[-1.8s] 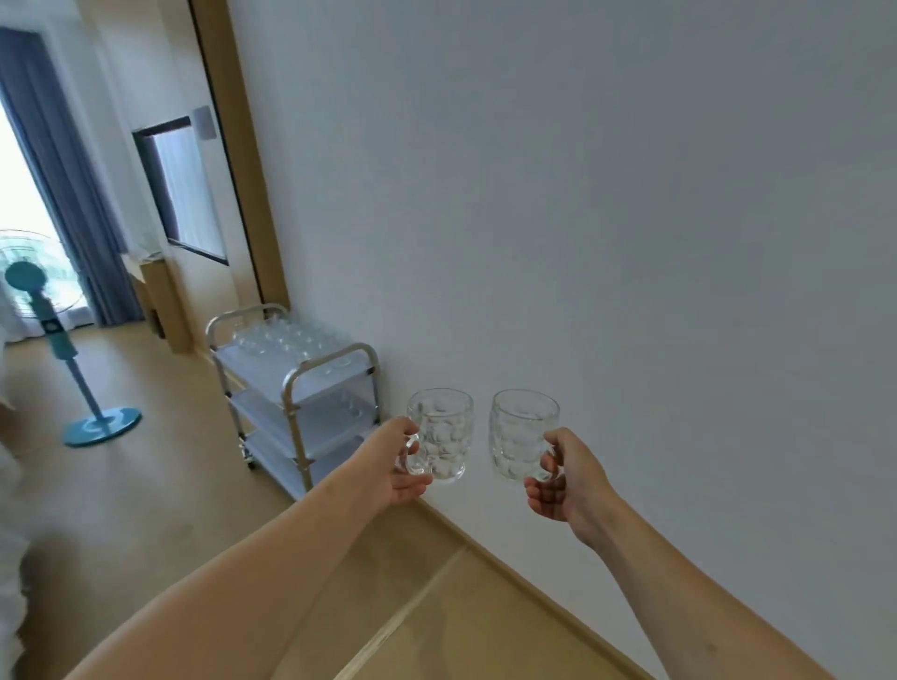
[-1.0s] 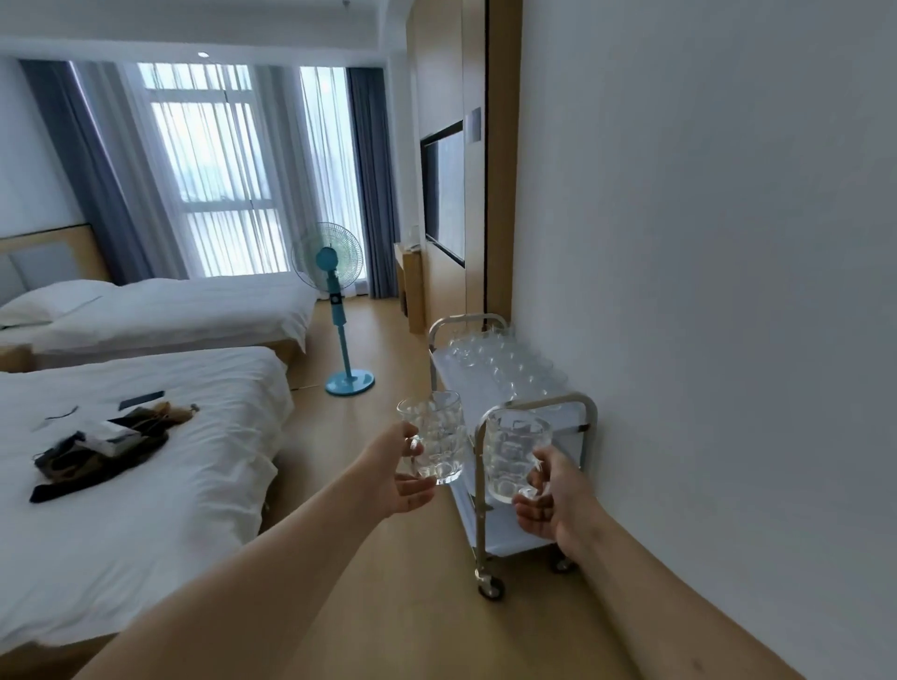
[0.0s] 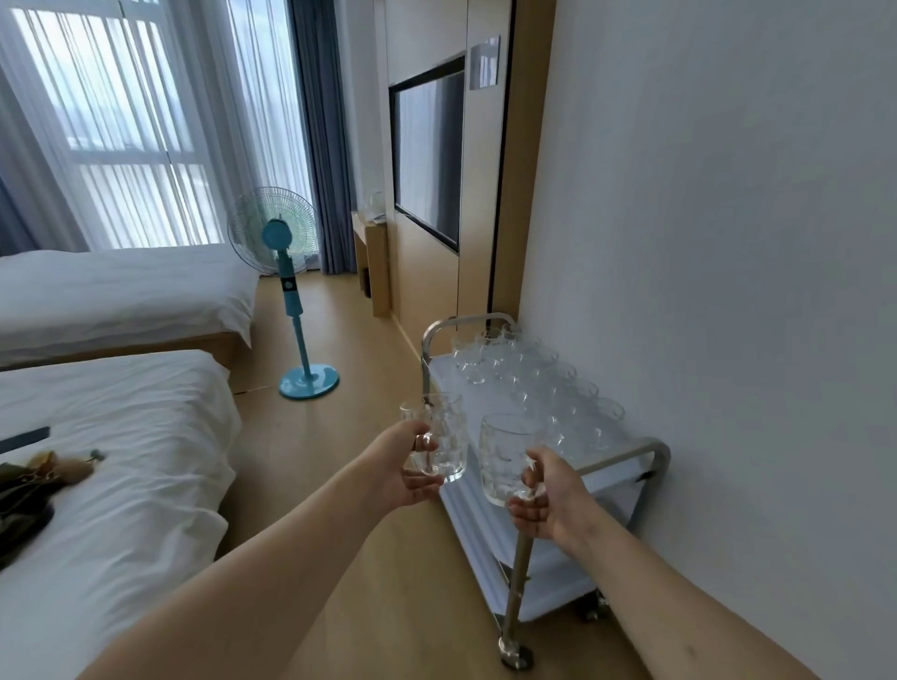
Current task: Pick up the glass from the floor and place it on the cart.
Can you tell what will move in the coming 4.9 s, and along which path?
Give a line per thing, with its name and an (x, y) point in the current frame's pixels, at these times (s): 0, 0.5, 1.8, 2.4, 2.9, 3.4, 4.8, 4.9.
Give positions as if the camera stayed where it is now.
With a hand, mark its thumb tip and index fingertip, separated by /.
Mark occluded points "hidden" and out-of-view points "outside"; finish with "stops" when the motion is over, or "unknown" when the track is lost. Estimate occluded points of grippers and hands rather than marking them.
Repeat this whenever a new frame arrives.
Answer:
dimpled clear glass mug: (437, 437) (425, 410) (469, 363) (474, 373) (484, 375) (491, 373) hidden hidden
dimpled clear glass mug: (512, 458) (484, 413) (493, 378) (497, 387) (504, 387) (507, 391) hidden hidden
left hand: (430, 433)/(438, 452) (426, 397)/(429, 413) (468, 367)/(467, 375) (464, 388)/(467, 393) (482, 389)/(483, 397) (485, 387)/(486, 393) outside outside
right hand: (527, 454)/(529, 482) (495, 410)/(494, 427) (500, 383)/(495, 393) (494, 401)/(483, 403) (501, 401)/(490, 403) (498, 401)/(492, 406) outside outside

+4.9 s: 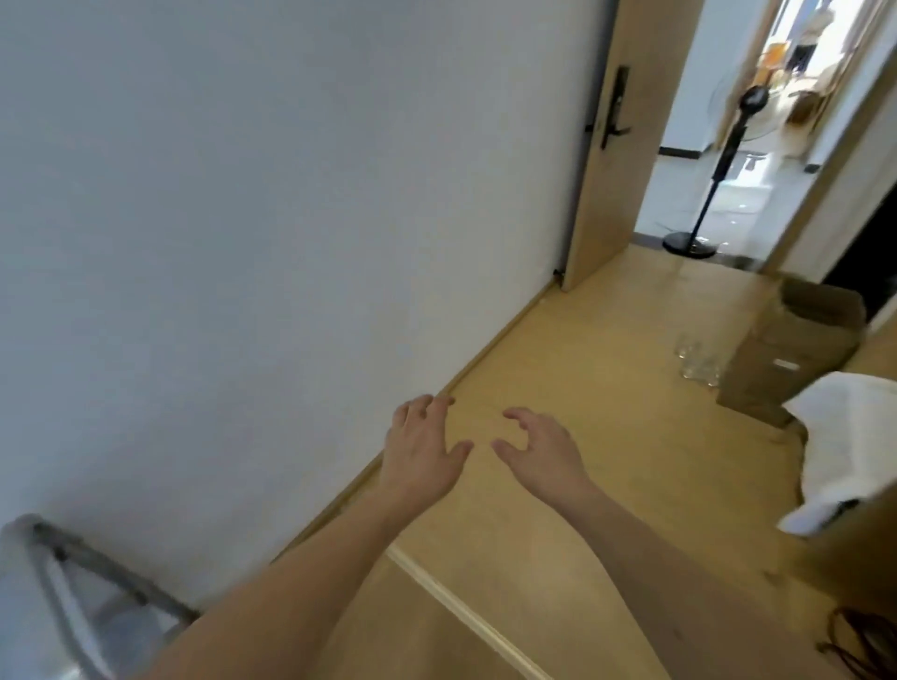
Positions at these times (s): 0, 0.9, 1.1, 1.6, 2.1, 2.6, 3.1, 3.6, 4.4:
left hand: (471, 437)/(448, 393) (601, 324)/(602, 302) (610, 320)/(611, 301) (656, 281)/(652, 268) (699, 263)/(693, 255) (717, 244)/(713, 240) (720, 246)/(714, 248) (738, 249)/(728, 252) (709, 356)/(703, 361)
right hand: (493, 440)/(504, 414) (618, 337)/(640, 332) (629, 333)/(651, 330) (667, 294)/(684, 294) (707, 279)/(721, 281) (722, 255)/(737, 261) (724, 255)/(737, 264) (750, 255)/(757, 263) (717, 353)/(722, 364)

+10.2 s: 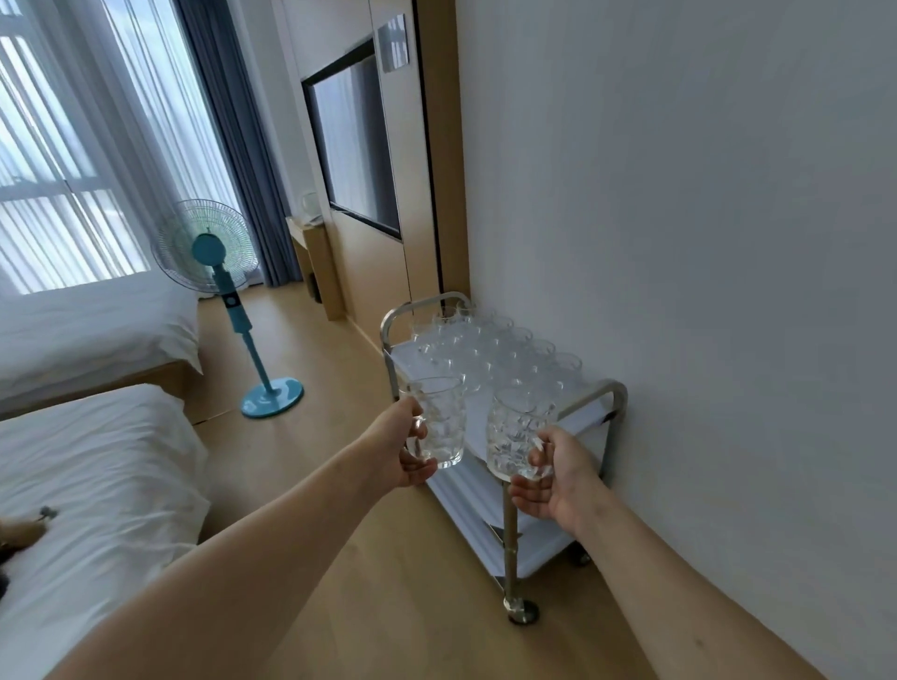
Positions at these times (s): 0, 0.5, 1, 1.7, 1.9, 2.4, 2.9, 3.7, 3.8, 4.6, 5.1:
dimpled clear glass mug: (436, 421) (426, 378) (435, 357) (453, 353) (457, 347) (476, 353) (477, 350) (458, 340) (458, 340) hidden hidden
dimpled clear glass mug: (519, 435) (478, 386) (476, 374) (477, 368) (482, 371) (493, 374) (498, 370) (478, 359) (478, 359) hidden hidden
left hand: (424, 414)/(428, 428) (422, 381)/(423, 395) (436, 373)/(435, 383) (458, 387)/(453, 388) (464, 388)/(459, 388) (477, 397)/(479, 400) (482, 389)/(473, 401) (581, 393)/(596, 387) (616, 421)/(637, 412) unknown
right hand: (537, 435)/(532, 463) (494, 398)/(488, 412) (485, 393)/(479, 401) (487, 404)/(476, 407) (488, 411)/(478, 413) (495, 412)/(486, 414) (500, 404)/(498, 413) (587, 418)/(630, 423) (621, 454)/(676, 462) unknown

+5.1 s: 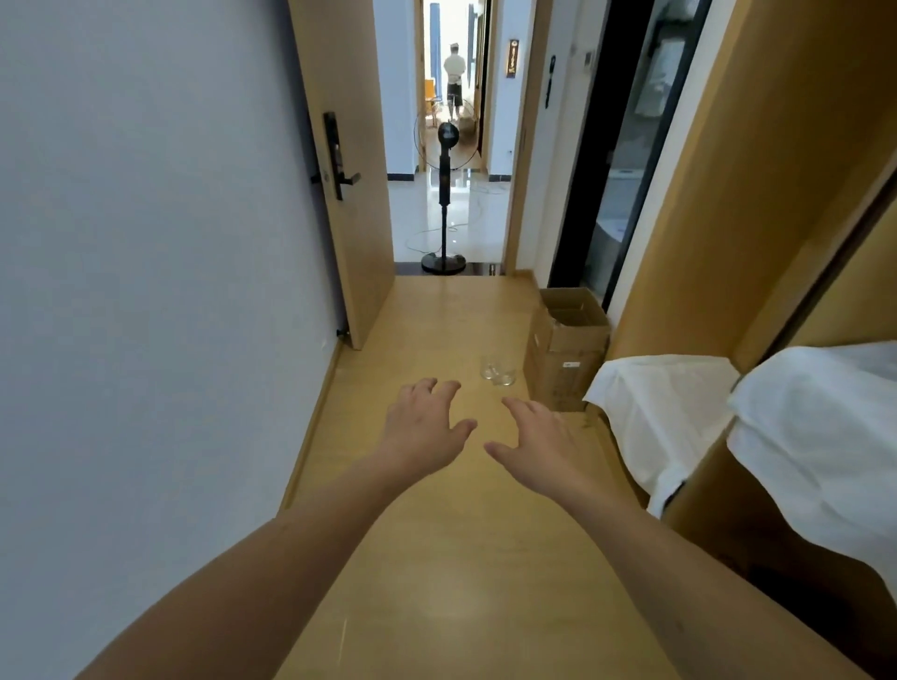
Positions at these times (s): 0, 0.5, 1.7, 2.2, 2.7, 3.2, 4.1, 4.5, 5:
left hand: (473, 416)/(454, 379) (477, 353)/(464, 329) (488, 275)/(480, 268) (468, 271)/(462, 270) (485, 264)/(479, 266) (495, 271)/(488, 276) (497, 365)/(492, 372) (500, 365)/(499, 369) (492, 357)/(493, 360)
right hand: (481, 438)/(503, 395) (486, 374)/(505, 348) (498, 290)/(512, 284) (482, 288)/(496, 287) (498, 277)/(506, 281) (511, 277)/(520, 285) (496, 368)/(498, 376) (495, 369)/(495, 372) (504, 367)/(501, 368)

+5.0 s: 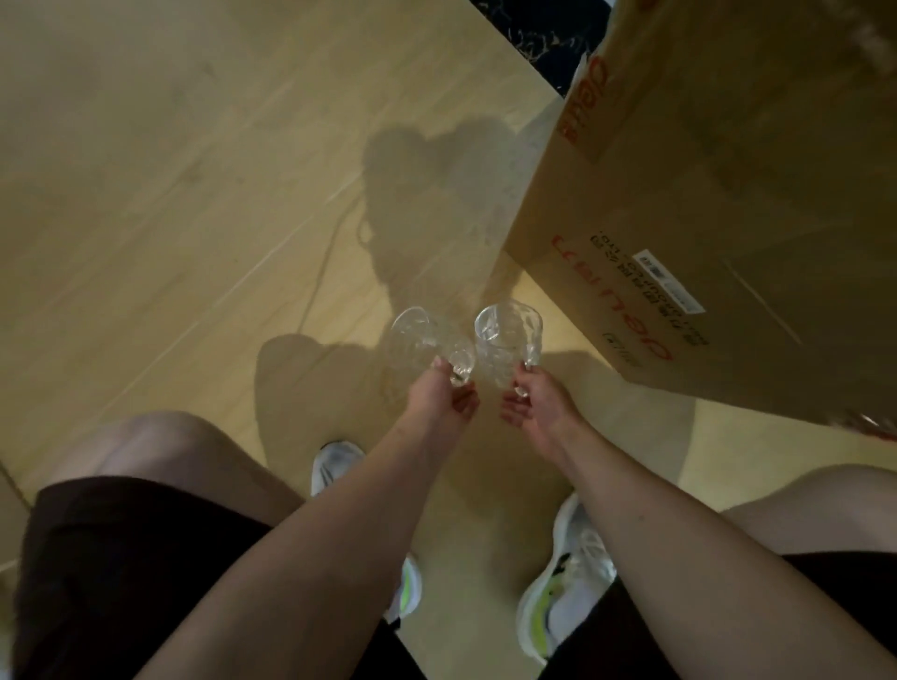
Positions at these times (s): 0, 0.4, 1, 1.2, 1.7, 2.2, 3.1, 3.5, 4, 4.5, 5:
dimpled clear glass mug: (429, 345) (379, 368) hidden hidden hidden hidden hidden hidden hidden hidden hidden
dimpled clear glass mug: (507, 341) (627, 393) hidden hidden hidden hidden hidden hidden hidden hidden hidden
left hand: (449, 360)/(463, 372) (411, 422)/(448, 478) unknown
right hand: (511, 370)/(505, 379) (690, 481)/(731, 550) unknown

